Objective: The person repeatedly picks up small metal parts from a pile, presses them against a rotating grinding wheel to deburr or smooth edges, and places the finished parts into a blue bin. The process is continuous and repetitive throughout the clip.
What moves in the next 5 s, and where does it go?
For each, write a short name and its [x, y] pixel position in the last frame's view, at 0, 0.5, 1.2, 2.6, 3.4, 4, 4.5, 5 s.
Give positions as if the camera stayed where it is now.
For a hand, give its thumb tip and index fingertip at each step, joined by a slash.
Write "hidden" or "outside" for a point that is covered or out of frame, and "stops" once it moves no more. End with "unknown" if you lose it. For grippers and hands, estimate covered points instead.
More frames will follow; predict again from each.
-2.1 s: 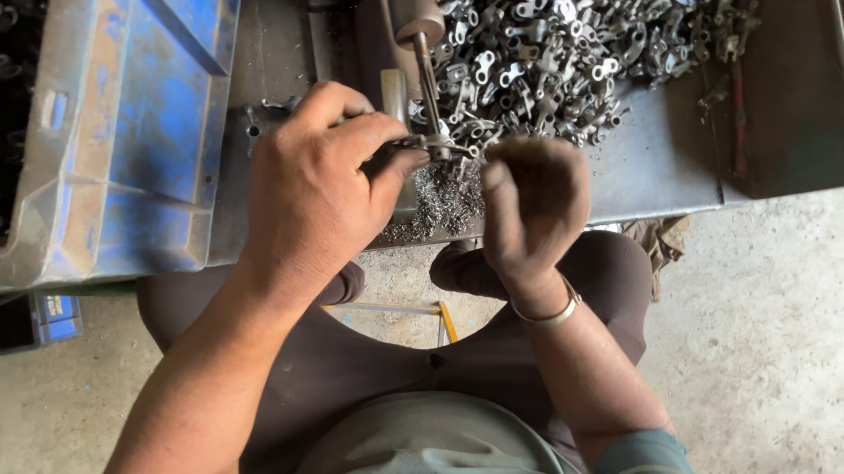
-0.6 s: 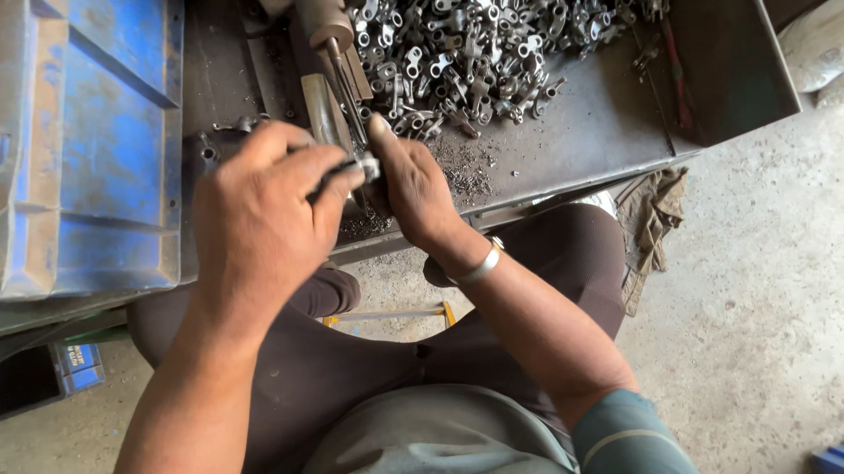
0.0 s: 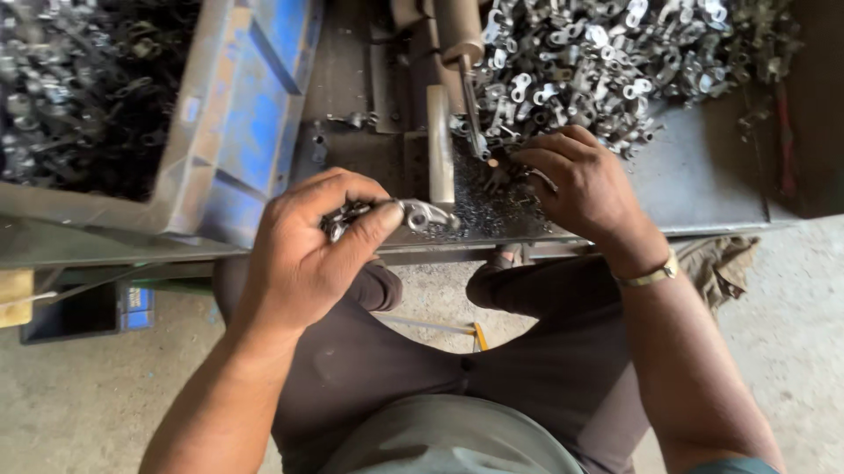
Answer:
small metal rocker arm: hidden [603, 142] [510, 100] [504, 166] [494, 131] [494, 208] [411, 209] hidden
small metal rocker arm: hidden hidden hidden hidden hidden hidden [535, 169] [513, 157]
left hand: [385, 203]/[379, 201] [431, 77]/[412, 59] [501, 101]/[491, 83] [497, 173]/[494, 145] [487, 134]/[477, 114] [481, 204]/[477, 188] [431, 198]/[430, 197] [504, 170]/[498, 144]
right hand: [536, 178]/[517, 155] [592, 158]/[611, 124] [563, 83]/[537, 95] [522, 139]/[520, 107] [524, 94]/[494, 140] [525, 189]/[497, 218] [535, 179]/[533, 156] [520, 175]/[547, 142]

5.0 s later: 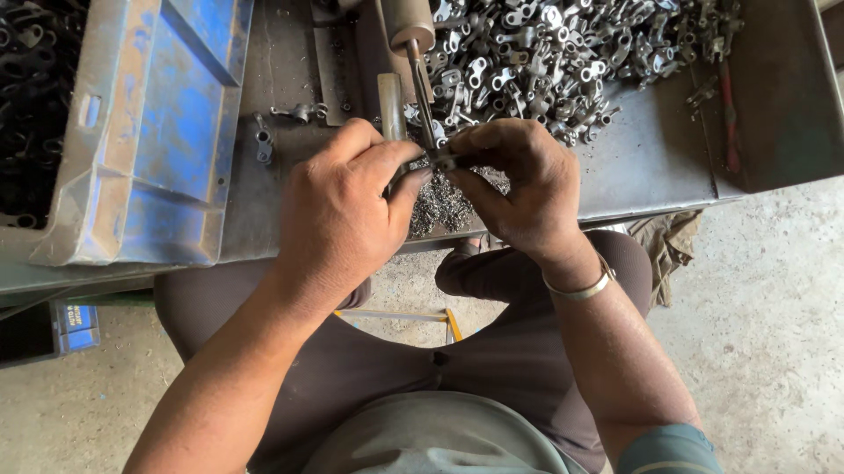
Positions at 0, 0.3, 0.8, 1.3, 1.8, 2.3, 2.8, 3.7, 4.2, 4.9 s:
small metal rocker arm: hidden hidden hidden hidden hidden [280, 222] [334, 209] hidden hidden hidden
small metal rocker arm: [438, 161] [428, 152] [434, 143] [425, 134] [431, 135] [297, 177] hidden hidden hidden hidden
small metal rocker arm: hidden hidden hidden hidden hidden hidden [504, 160] [431, 138] [433, 148] [435, 163]
left hand: [428, 178]/[416, 148] [422, 172]/[413, 142] [420, 151]/[404, 131] [417, 138]/[395, 100] [428, 142]/[415, 122] [266, 187]/[281, 167] [382, 204]/[381, 194] [417, 149]/[394, 126] [394, 117]/[391, 96] [411, 168]/[396, 136]
right hand: [451, 180]/[476, 140] [443, 178]/[478, 144] [451, 159]/[471, 125] [467, 95]/[432, 142] [465, 113]/[428, 160] [472, 161]/[473, 130] [473, 159]/[480, 132] [493, 151]/[513, 116] unknown

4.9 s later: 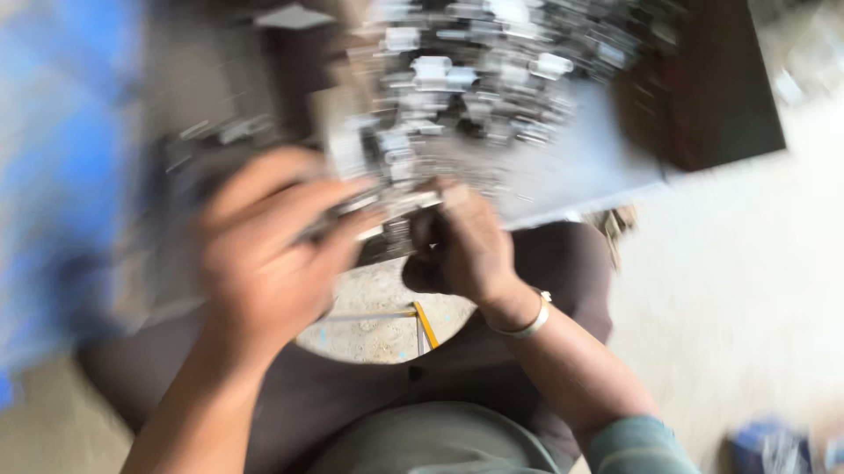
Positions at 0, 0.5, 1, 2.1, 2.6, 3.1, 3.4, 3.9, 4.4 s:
small metal rocker arm: [396, 204] [305, 227] hidden hidden hidden hidden hidden hidden hidden
small metal rocker arm: hidden [558, 124] [409, 203] [389, 143] [327, 275] hidden hidden hidden hidden
small metal rocker arm: hidden hidden hidden hidden hidden [582, 105] [441, 187] [414, 175] [405, 157]
left hand: [372, 221]/[353, 191] [234, 231]/[262, 234] [380, 221]/[367, 179] [378, 156]/[364, 132] [291, 273]/[267, 247] [235, 257]/[185, 228] [412, 229]/[395, 182] [402, 193]/[384, 176] [400, 170]/[374, 145]
right hand: [468, 204]/[432, 218] [543, 115]/[572, 88] [423, 228]/[436, 174] [423, 92]/[391, 153] [543, 144]/[553, 127] [571, 109]/[587, 88] [462, 192]/[465, 129] [442, 176]/[431, 125] [445, 102]/[416, 169]

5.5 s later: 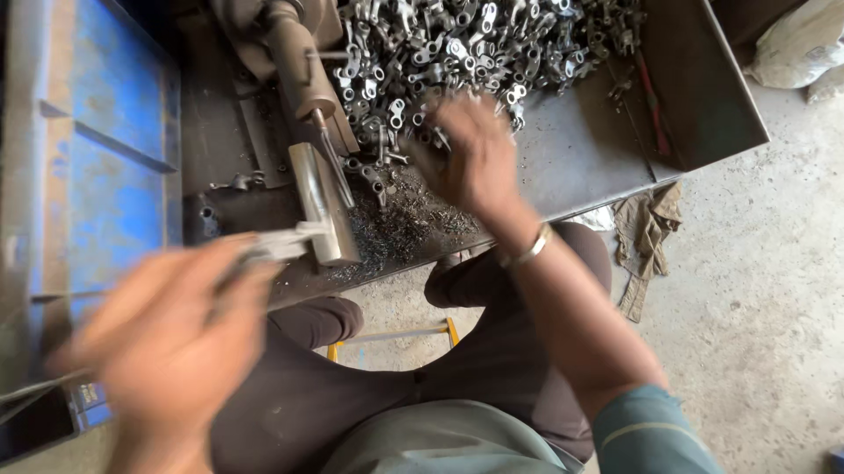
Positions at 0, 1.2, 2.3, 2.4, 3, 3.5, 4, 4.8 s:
small metal rocker arm: hidden hidden [567, 180] [515, 202] [368, 209] [359, 193] [354, 183] hidden
small metal rocker arm: hidden hidden [447, 264] [421, 273] hidden hidden hidden [268, 245]
left hand: [262, 244]/[232, 220] [391, 273]/[402, 207] [442, 288]/[436, 273] [402, 286]/[401, 270] [354, 215]/[338, 193] [349, 203]/[330, 187] [344, 194]/[326, 176] [272, 244]/[273, 196]
right hand: [395, 140]/[412, 115] [541, 97]/[565, 41] [553, 182]/[577, 135] [509, 202]/[520, 151] [390, 185]/[387, 174] [389, 144]/[377, 202] [378, 125]/[354, 180] [382, 146]/[370, 184]

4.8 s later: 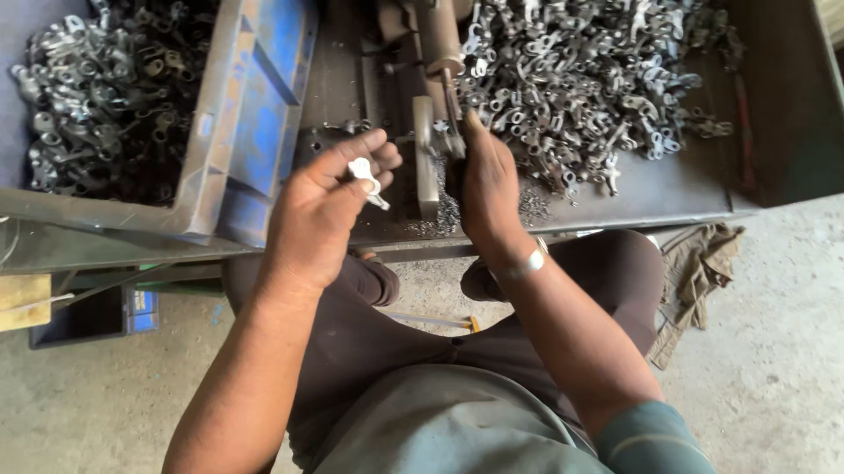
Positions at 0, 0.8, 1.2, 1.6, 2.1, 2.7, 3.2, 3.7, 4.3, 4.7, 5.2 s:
small metal rocker arm: [367, 182] [452, 169] [455, 141] [459, 110] [460, 198] [585, 301] hidden hidden hidden hidden hidden
small metal rocker arm: hidden hidden hidden hidden hidden hidden [566, 231] [460, 171] [458, 144] [456, 165] [583, 299]
left hand: [371, 181]/[381, 140] [449, 184]/[446, 155] [463, 147]/[449, 130] [459, 122]/[447, 102] [460, 208]/[452, 189] [583, 205]/[561, 217] [546, 238]/[559, 226] [451, 174]/[437, 153] [448, 152]/[438, 130] [454, 168]/[445, 151] [611, 202]/[616, 190]
right hand: [480, 118]/[458, 153] [484, 138]/[477, 181] [513, 104]/[486, 123] [463, 119]/[478, 96] [493, 165]/[462, 203] [617, 275]/[591, 275] [587, 225]/[545, 249] [491, 144]/[460, 180] [490, 106]/[453, 140] [489, 127]/[460, 168] [618, 263]/[593, 268]

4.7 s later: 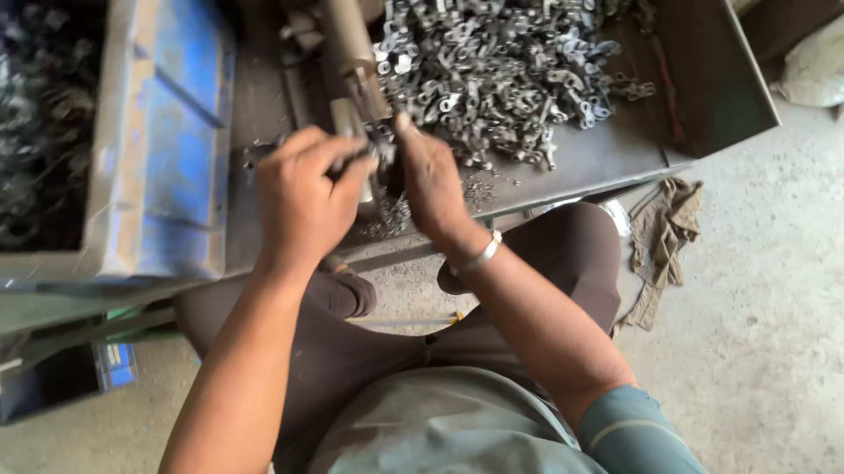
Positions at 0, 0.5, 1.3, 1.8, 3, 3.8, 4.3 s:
small metal rocker arm: [380, 153] [534, 265] hidden hidden hidden hidden hidden
small metal rocker arm: hidden hidden [431, 202] [383, 149] [512, 281] hidden hidden
small metal rocker arm: hidden hidden hidden hidden hidden [425, 248] [404, 184]
left hand: [374, 154]/[362, 139] [538, 166]/[542, 154] [413, 207]/[410, 193] [371, 153]/[342, 129] [484, 166]/[461, 146] [438, 255]/[417, 227] [387, 186]/[374, 164]
right hand: [406, 111]/[389, 156] [560, 225]/[538, 234] [462, 183]/[447, 214] [410, 126]/[394, 165] [523, 247]/[513, 240] [457, 239]/[423, 276] [432, 161]/[416, 187]

